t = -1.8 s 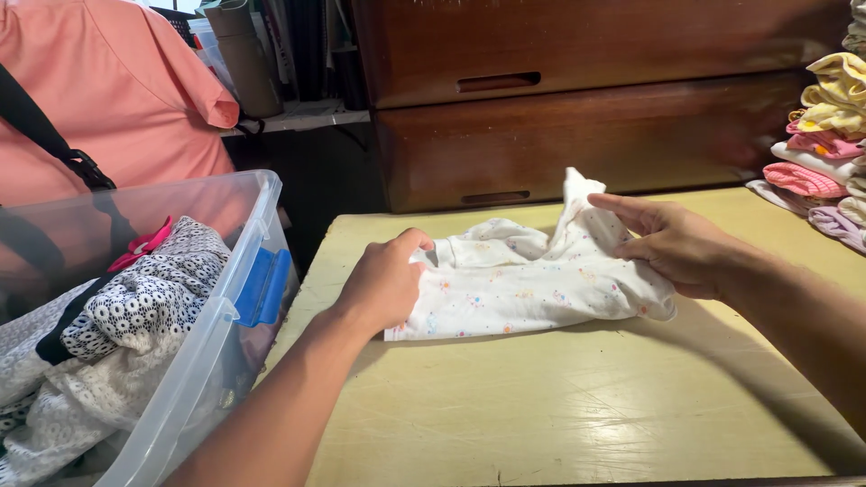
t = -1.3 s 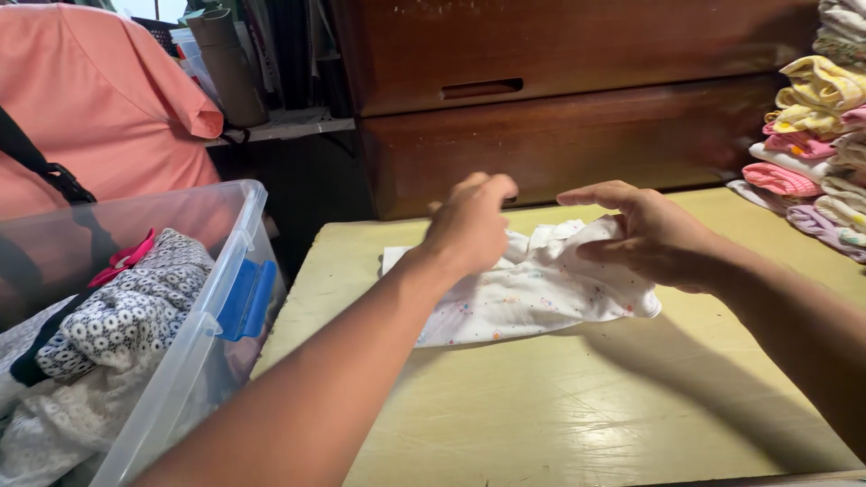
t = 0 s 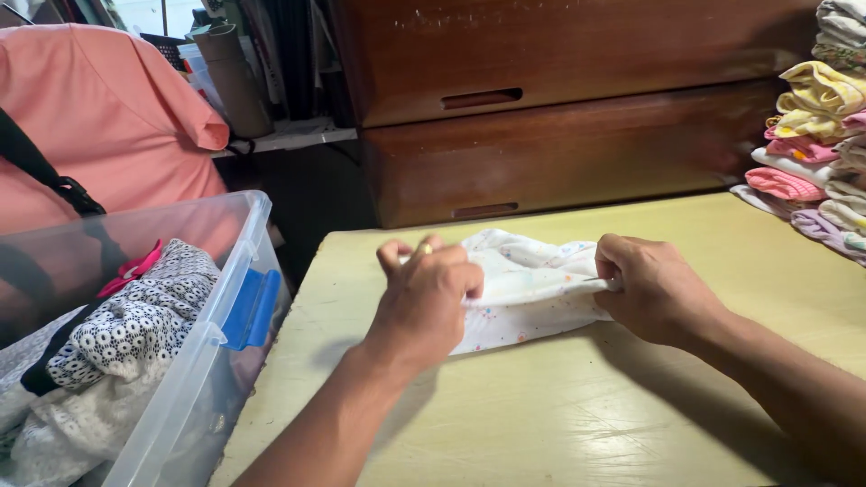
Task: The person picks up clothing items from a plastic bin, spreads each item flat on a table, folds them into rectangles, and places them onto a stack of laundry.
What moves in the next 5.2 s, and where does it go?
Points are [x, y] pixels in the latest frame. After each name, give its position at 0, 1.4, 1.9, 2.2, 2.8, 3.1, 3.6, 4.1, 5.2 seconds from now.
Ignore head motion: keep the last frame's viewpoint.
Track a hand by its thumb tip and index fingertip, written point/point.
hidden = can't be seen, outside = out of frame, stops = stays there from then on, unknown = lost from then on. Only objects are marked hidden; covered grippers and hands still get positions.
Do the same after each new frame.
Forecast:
white speckled baby shirt: [521, 291] [501, 294] [505, 303] [490, 307] [511, 303] [512, 307] [500, 295] [502, 296] [518, 276]
left hand: [443, 293]/[466, 304] [487, 304]/[466, 286] [469, 289]/[451, 263] [434, 311]/[419, 283] [456, 283]/[423, 282] [448, 290]/[438, 272] [424, 293]/[414, 276] [440, 295]/[439, 261] [474, 255]/[457, 202]
right hand: [592, 297]/[613, 276] [513, 292]/[518, 278] [521, 269]/[528, 255] [515, 284]/[529, 256] [508, 260]/[498, 230] [505, 269]/[494, 260] [506, 245]/[498, 218] [535, 250]/[530, 238] [510, 178]/[509, 189]

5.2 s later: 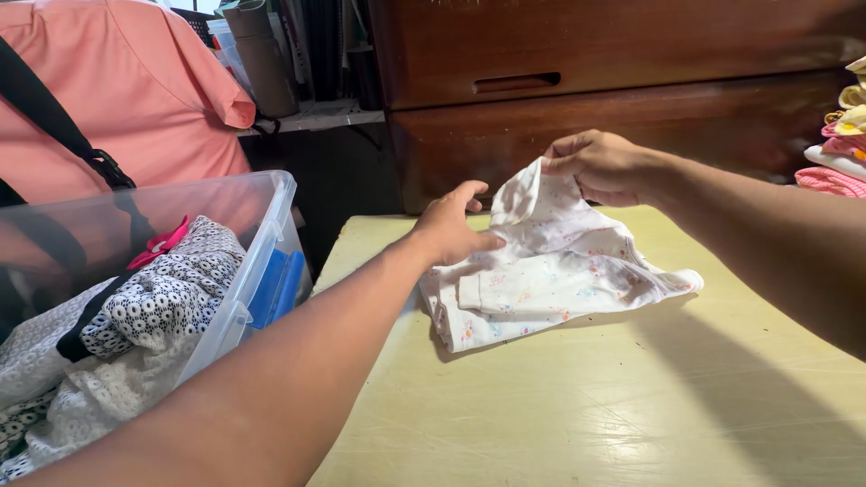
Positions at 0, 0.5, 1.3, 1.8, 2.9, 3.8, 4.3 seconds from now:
white speckled baby shirt: [544, 271] [547, 266] [558, 272] [569, 280] [553, 292] [536, 300] [568, 328]
left hand: [500, 247]/[483, 192] [459, 269]/[453, 247] [437, 285]/[443, 278] [501, 302]/[508, 262] [484, 281]/[454, 251] [490, 305]/[496, 302] [528, 374]/[571, 328]
right hand: [540, 168]/[539, 180] [575, 128]/[560, 135] [624, 142]/[597, 136] [694, 169]/[649, 180] [555, 266]/[565, 250] [571, 312]/[531, 283] [672, 367]/[583, 320]

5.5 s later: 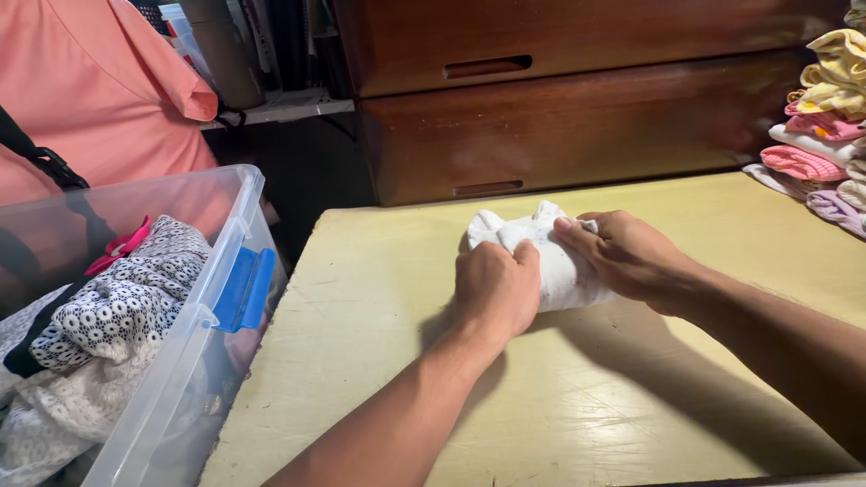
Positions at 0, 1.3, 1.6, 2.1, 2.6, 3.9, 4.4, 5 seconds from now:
white speckled baby shirt: [548, 264] [547, 272] [551, 274] [554, 270] [535, 238] [627, 224] outside outside
left hand: [526, 239]/[513, 278] [515, 266]/[533, 248] [513, 319]/[535, 261] [541, 341]/[538, 261] [499, 221]/[494, 237] [604, 214]/[549, 211] outside outside
right hand: [556, 218]/[550, 245] [554, 243]/[558, 237] [603, 279]/[563, 238] [591, 293]/[568, 256] [555, 205]/[562, 224] [641, 208]/[632, 187] outside outside

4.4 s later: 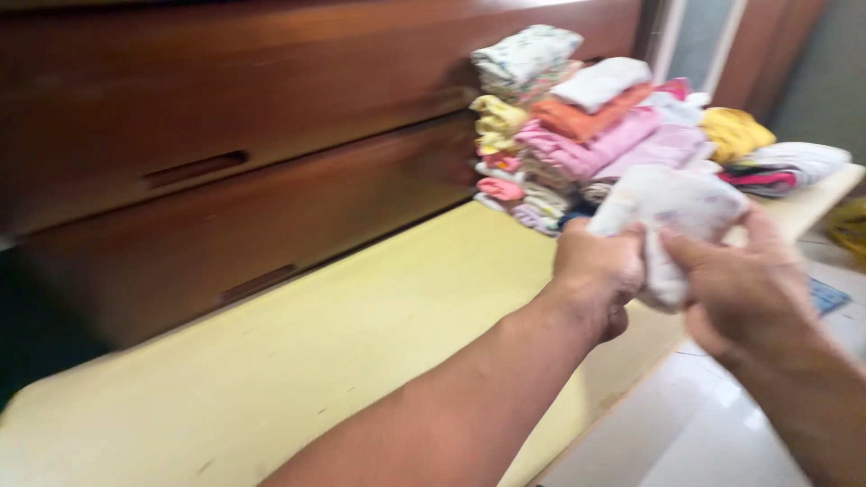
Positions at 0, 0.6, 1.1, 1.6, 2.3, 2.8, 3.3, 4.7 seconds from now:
white speckled baby shirt: [666, 223] [773, 194] [759, 189] hidden hidden hidden hidden hidden
left hand: [636, 234]/[602, 227] [738, 261]/[726, 262] [734, 264]/[723, 265] [501, 232]/[501, 230] outside unknown
right hand: [666, 229]/[700, 194] [766, 212]/[790, 199] [766, 201]/[786, 207] [527, 184]/[543, 171] outside unknown

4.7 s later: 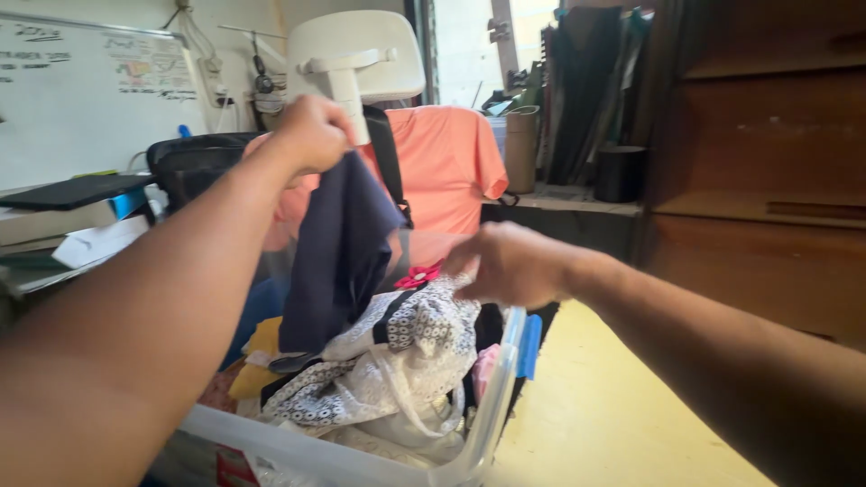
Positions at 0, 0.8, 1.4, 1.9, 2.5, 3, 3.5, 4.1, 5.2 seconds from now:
navy blue leggings: [338, 250] [536, 240] [771, 229] outside outside outside outside outside outside
left hand: [339, 139]/[354, 139] [532, 142]/[515, 119] outside/[853, 67] outside/[861, 142] outside outside [818, 197]/[832, 204] outside outside
right hand: [463, 301]/[451, 282] [613, 129]/[590, 141] outside outside outside outside outside outside outside

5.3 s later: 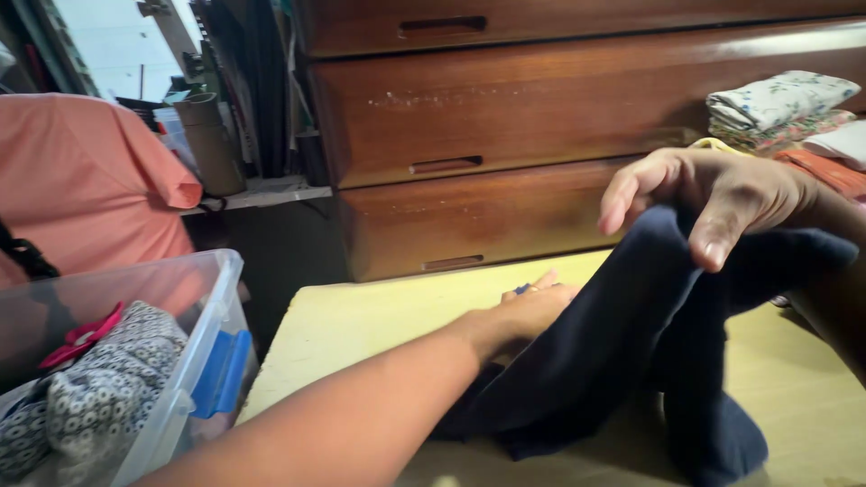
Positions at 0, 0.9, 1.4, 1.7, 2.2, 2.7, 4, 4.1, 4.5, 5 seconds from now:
navy blue leggings: [636, 338] [507, 313] [513, 311] [550, 315] [546, 324] [503, 338] [530, 344] [534, 344] [542, 342] [543, 341]
left hand: [593, 340]/[609, 313] [432, 365]/[412, 338] [432, 398]/[424, 379] [356, 294]/[362, 307] [467, 310]/[462, 295] [392, 338]/[390, 321] [402, 246]/[393, 250] [424, 225]/[419, 232] [369, 299]/[365, 284] [389, 312]/[392, 284]
right hand: [688, 243]/[612, 204] [617, 295]/[607, 289] [557, 329]/[557, 298] [613, 297]/[642, 302] [550, 309]/[554, 297] [554, 311]/[548, 302] [595, 286]/[576, 250] [554, 286]/[541, 259] [570, 312]/[548, 308] [569, 299]/[561, 286]

